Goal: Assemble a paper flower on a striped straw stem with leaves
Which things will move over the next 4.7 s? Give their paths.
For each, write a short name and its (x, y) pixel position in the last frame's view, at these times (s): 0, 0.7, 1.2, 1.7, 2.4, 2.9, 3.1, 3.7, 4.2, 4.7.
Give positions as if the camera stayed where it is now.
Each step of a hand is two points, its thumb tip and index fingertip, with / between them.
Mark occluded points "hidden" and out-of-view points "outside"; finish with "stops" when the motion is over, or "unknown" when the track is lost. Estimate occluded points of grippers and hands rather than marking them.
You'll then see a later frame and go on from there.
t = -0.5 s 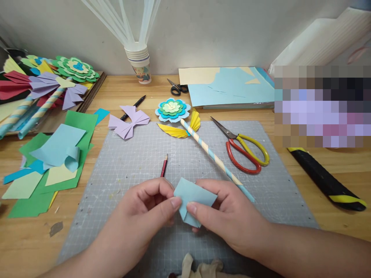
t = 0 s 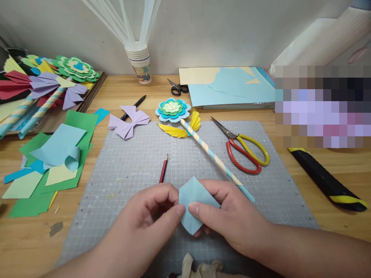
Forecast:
light blue folded paper: (196, 205) (195, 209) (189, 236) (192, 236) (200, 219) (190, 228) (186, 226) (191, 200) (186, 202) (185, 207)
left hand: (194, 207)/(187, 223) (193, 211)/(181, 219) (183, 208)/(169, 236) (182, 214)/(171, 231) (172, 208)/(164, 223) (181, 211)/(177, 224) (178, 207)/(174, 220) (173, 195)/(181, 179) (190, 210)/(188, 217) (188, 201)/(172, 208)
right hand: (187, 209)/(191, 218) (186, 218)/(189, 221) (188, 241)/(194, 244) (183, 218)/(190, 220) (195, 198)/(199, 206) (190, 211)/(189, 217) (194, 205)/(197, 212) (193, 186)/(199, 199) (185, 196)/(191, 202) (186, 204)/(186, 215)

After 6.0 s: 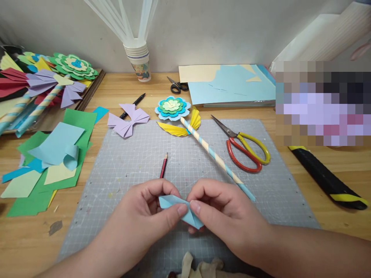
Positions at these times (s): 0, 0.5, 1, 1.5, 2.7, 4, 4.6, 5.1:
light blue folded paper: (181, 210) (180, 214) (183, 232) (181, 210) (179, 208) (183, 215) (187, 195) (188, 191)
left hand: (194, 205)/(178, 205) (192, 211)/(183, 211) (194, 228)/(186, 221) (198, 221)/(187, 216) (196, 219)/(186, 213) (172, 188)/(167, 226) (190, 200)/(188, 220) (183, 198)/(174, 219)
right hand: (184, 208)/(193, 216) (187, 210)/(193, 220) (195, 226)/(200, 235) (189, 207)/(195, 222) (185, 208)/(191, 220) (183, 215)/(196, 220) (190, 194)/(199, 206) (191, 188)/(198, 201)

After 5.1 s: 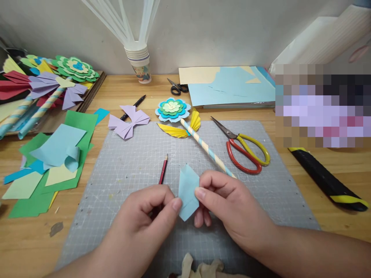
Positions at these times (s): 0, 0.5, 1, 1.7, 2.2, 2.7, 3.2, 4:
light blue folded paper: (188, 192) (187, 205) (193, 206) (182, 197) (183, 210) (195, 209) (192, 206) (184, 198)
left hand: (183, 199)/(174, 220) (184, 198)/(177, 213) (168, 201)/(181, 197) (183, 197)/(173, 207) (176, 208)/(183, 208) (187, 217)/(196, 218) (180, 211)/(194, 214) (189, 206)/(176, 210)
right hand: (191, 190)/(199, 202) (189, 198)/(197, 210) (189, 190)/(197, 202) (185, 200)/(195, 206) (196, 182)/(199, 201) (186, 196)/(197, 201) (189, 189)/(197, 200) (186, 206)/(197, 221)

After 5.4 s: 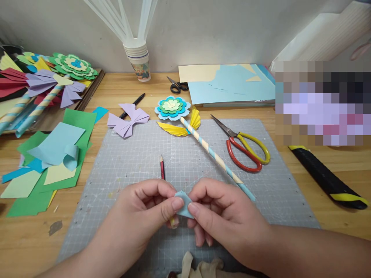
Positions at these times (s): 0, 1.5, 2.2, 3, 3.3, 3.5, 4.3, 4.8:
light blue folded paper: (183, 205) (184, 209) (188, 200) (187, 199) (185, 196) (184, 194) (189, 206) (181, 195)
left hand: (191, 199)/(180, 209) (189, 200)/(178, 219) (183, 202)/(178, 215) (180, 199)/(179, 212) (178, 196)/(175, 209) (178, 196)/(175, 209) (187, 203)/(175, 217) (185, 197)/(178, 208)
right hand: (184, 206)/(191, 213) (183, 213)/(191, 220) (181, 208)/(189, 207) (193, 188)/(193, 207) (185, 200)/(192, 207) (183, 197)/(192, 207) (188, 201)/(202, 222) (184, 198)/(189, 202)

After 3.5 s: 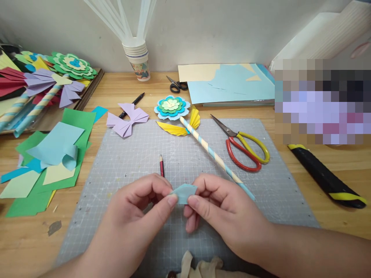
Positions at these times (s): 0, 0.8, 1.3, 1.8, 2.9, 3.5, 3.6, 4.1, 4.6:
light blue folded paper: (183, 194) (189, 206) (180, 194) (180, 195) (181, 198) (176, 195) (174, 190) (178, 193) (181, 194)
left hand: (177, 196)/(174, 209) (186, 203)/(174, 217) (184, 196)/(178, 208) (182, 198)/(175, 209) (183, 191)/(170, 198) (181, 191)/(176, 206) (180, 189)/(174, 207) (184, 194)/(180, 208) (193, 203)/(180, 210)
right hand: (183, 197)/(192, 206) (188, 201)/(201, 221) (183, 198)/(188, 201) (183, 203)/(191, 195) (193, 210)/(180, 201) (187, 213)/(178, 216) (186, 212)/(180, 213) (194, 205)/(182, 207) (185, 208)/(200, 201)

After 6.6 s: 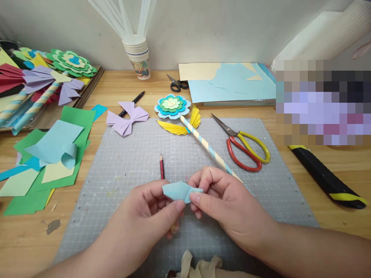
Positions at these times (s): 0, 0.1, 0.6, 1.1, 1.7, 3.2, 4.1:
light blue folded paper: (182, 192) (182, 192) (181, 193) (181, 196) (180, 196) (188, 197) (190, 212)
left hand: (193, 204)/(186, 213) (193, 204)/(186, 212) (194, 202)/(183, 212) (193, 208)/(183, 213) (192, 208)/(182, 213) (187, 202)/(174, 219) (185, 204)/(177, 217)
right hand: (186, 198)/(205, 197) (186, 198)/(205, 197) (185, 197)/(203, 198) (185, 199)/(203, 200) (184, 200)/(202, 198) (184, 208)/(197, 188) (185, 228)/(196, 226)

